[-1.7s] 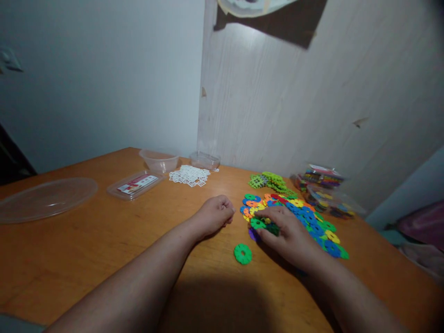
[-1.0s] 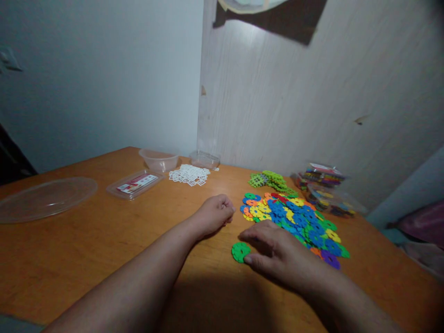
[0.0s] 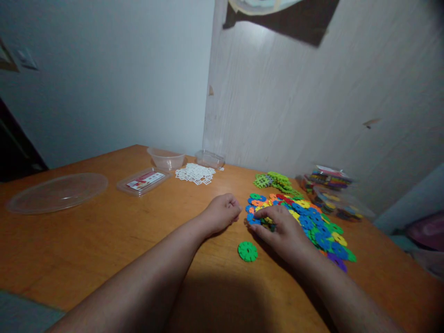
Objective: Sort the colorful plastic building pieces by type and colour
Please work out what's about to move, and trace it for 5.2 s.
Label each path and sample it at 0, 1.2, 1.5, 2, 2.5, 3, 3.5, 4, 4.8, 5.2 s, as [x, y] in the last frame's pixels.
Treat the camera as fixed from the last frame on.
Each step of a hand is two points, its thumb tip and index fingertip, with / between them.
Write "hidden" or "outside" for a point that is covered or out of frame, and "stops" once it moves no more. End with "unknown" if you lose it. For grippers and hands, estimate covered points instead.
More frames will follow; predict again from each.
blue snowflake disc: [253, 220] [239, 221] [238, 221] [237, 219] [237, 219] [237, 218] [240, 221] stops
green snowflake disc: [278, 234] [278, 234] [278, 234] [278, 233] [277, 224] [246, 218] [256, 238] [249, 250] stops
left hand: [241, 211]/[238, 212] [241, 227]/[242, 223] [238, 225]/[241, 223] [235, 223]/[240, 218] [235, 224]/[240, 218] [244, 227]/[248, 221] [239, 215]/[243, 214] [237, 222]/[241, 222] [237, 219]/[237, 222] [235, 216]/[237, 215]
right hand: [257, 225]/[256, 220] [273, 219]/[271, 215] [284, 215]/[279, 211] [278, 244]/[280, 233] [282, 222]/[285, 228] [253, 215]/[254, 223] [260, 231]/[265, 239] [254, 244]/[259, 249] [266, 239]/[262, 235] [259, 234]/[263, 243]

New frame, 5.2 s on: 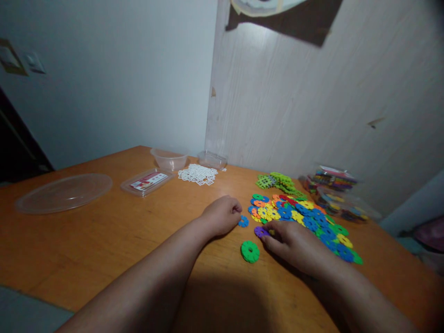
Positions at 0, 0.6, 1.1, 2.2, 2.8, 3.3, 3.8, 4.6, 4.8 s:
purple snowflake disc: [262, 232] [250, 221] [242, 221] [240, 219] [239, 218] [226, 208] [226, 207] hidden hidden
blue snowflake disc: hidden hidden hidden [282, 211] [282, 211] [282, 211] [283, 211] [268, 219] [258, 231]
left hand: [238, 217]/[240, 216] [241, 224]/[243, 218] [242, 226]/[242, 219] [243, 226]/[241, 219] [240, 225]/[240, 218] [226, 212]/[225, 209] [227, 210]/[229, 206] [227, 206]/[230, 208] [230, 211]/[235, 213]
right hand: [263, 235]/[266, 244] [255, 212]/[260, 226] [259, 211]/[263, 220] [283, 217]/[285, 209] [282, 216]/[286, 210] [282, 217]/[284, 207] [284, 218]/[284, 209] [274, 212]/[278, 223] [261, 226]/[266, 235]

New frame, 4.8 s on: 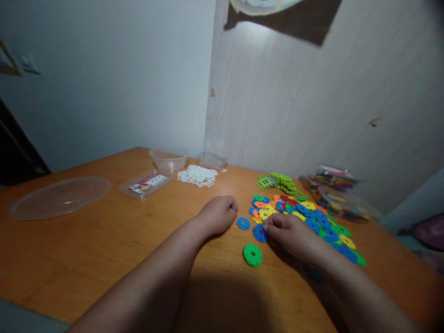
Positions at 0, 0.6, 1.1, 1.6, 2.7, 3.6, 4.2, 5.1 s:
blue snowflake disc: [243, 223] [242, 221] [238, 215] [239, 215] [239, 215] [239, 215] [239, 215] [258, 231]
yellow snowflake disc: hidden [298, 217] [298, 217] [296, 217] [301, 207] [231, 228] [233, 231] hidden
left hand: [231, 213]/[236, 215] [240, 222]/[243, 220] [232, 215]/[235, 213] [229, 209]/[233, 211] [232, 207]/[235, 210] [226, 223]/[225, 227] [241, 216]/[237, 210] [254, 228]/[254, 226]
right hand: [263, 228]/[268, 237] [308, 212]/[305, 212] [300, 225]/[301, 219] [296, 222]/[301, 223] [306, 208]/[308, 214] [307, 204]/[310, 210] [301, 219]/[309, 217] [305, 207]/[311, 211]

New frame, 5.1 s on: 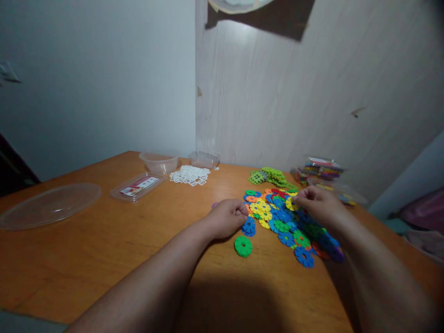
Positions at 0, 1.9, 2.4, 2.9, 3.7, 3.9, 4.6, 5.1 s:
yellow snowflake disc: [291, 203] [222, 225] stops
blue snowflake disc: hidden hidden [297, 206] [250, 228] stops
blue snowflake disc: hidden hidden hidden hidden hidden hidden [290, 206] [280, 203]
left hand: [245, 221]/[246, 220] [224, 212]/[219, 215] [221, 215]/[221, 217] [224, 215]/[224, 219] [225, 216]/[225, 219] [225, 216]/[226, 219] [226, 216]/[227, 218] [231, 219]/[232, 220]

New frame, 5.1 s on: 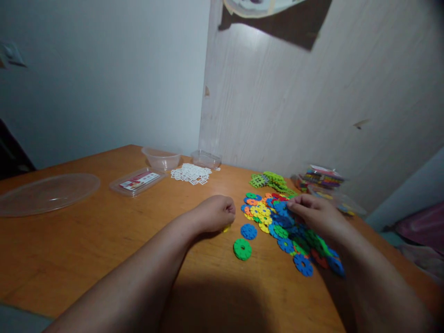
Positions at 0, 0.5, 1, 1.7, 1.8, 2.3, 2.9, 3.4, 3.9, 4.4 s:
blue snowflake disc: [281, 208] [249, 230] [248, 231] [248, 231] [248, 231] hidden hidden hidden hidden hidden
blue snowflake disc: hidden hidden hidden [291, 200] [275, 204] [249, 230] [249, 230] [249, 230] hidden hidden
blue snowflake disc: hidden hidden hidden hidden hidden hidden hidden [281, 208] [251, 229] [249, 229]
left hand: [231, 221]/[232, 222] [246, 235]/[243, 226] [243, 235]/[242, 227] [238, 230]/[239, 225] [241, 232]/[240, 224] [246, 235]/[242, 224] [243, 233]/[239, 224] [242, 231]/[239, 223] [246, 235]/[241, 225] [239, 230]/[239, 223]
right hand: [288, 205]/[293, 213] [254, 228]/[259, 235] [272, 211]/[272, 217] [293, 200]/[293, 204] [283, 201]/[284, 206] [254, 224]/[260, 232] [283, 224]/[285, 219] [289, 210]/[291, 215] [254, 223]/[259, 231] [277, 207]/[278, 213]

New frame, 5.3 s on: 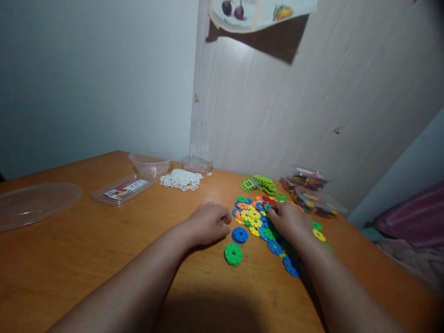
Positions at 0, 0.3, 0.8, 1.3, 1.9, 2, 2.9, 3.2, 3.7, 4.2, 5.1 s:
blue snowflake disc: hidden [275, 204] [244, 231] [240, 234] stops
green snowflake disc: hidden hidden hidden hidden hidden hidden [285, 242] [251, 251] [233, 254] stops
left hand: [226, 230]/[228, 227] [226, 229]/[228, 227] [234, 238]/[231, 230] [238, 238]/[235, 233] [227, 223]/[226, 224] [226, 222]/[226, 223] [224, 217]/[227, 219] [226, 224]/[227, 227] [234, 247]/[222, 251] [223, 236]/[219, 241] [230, 242]/[222, 249]
right hand: [271, 209]/[273, 215] [279, 202]/[279, 210] [247, 227]/[251, 234] [247, 232]/[250, 233] [283, 211]/[287, 216] [287, 213]/[291, 218] [283, 232]/[294, 240] [257, 241]/[262, 246] [239, 251]/[241, 253] unknown

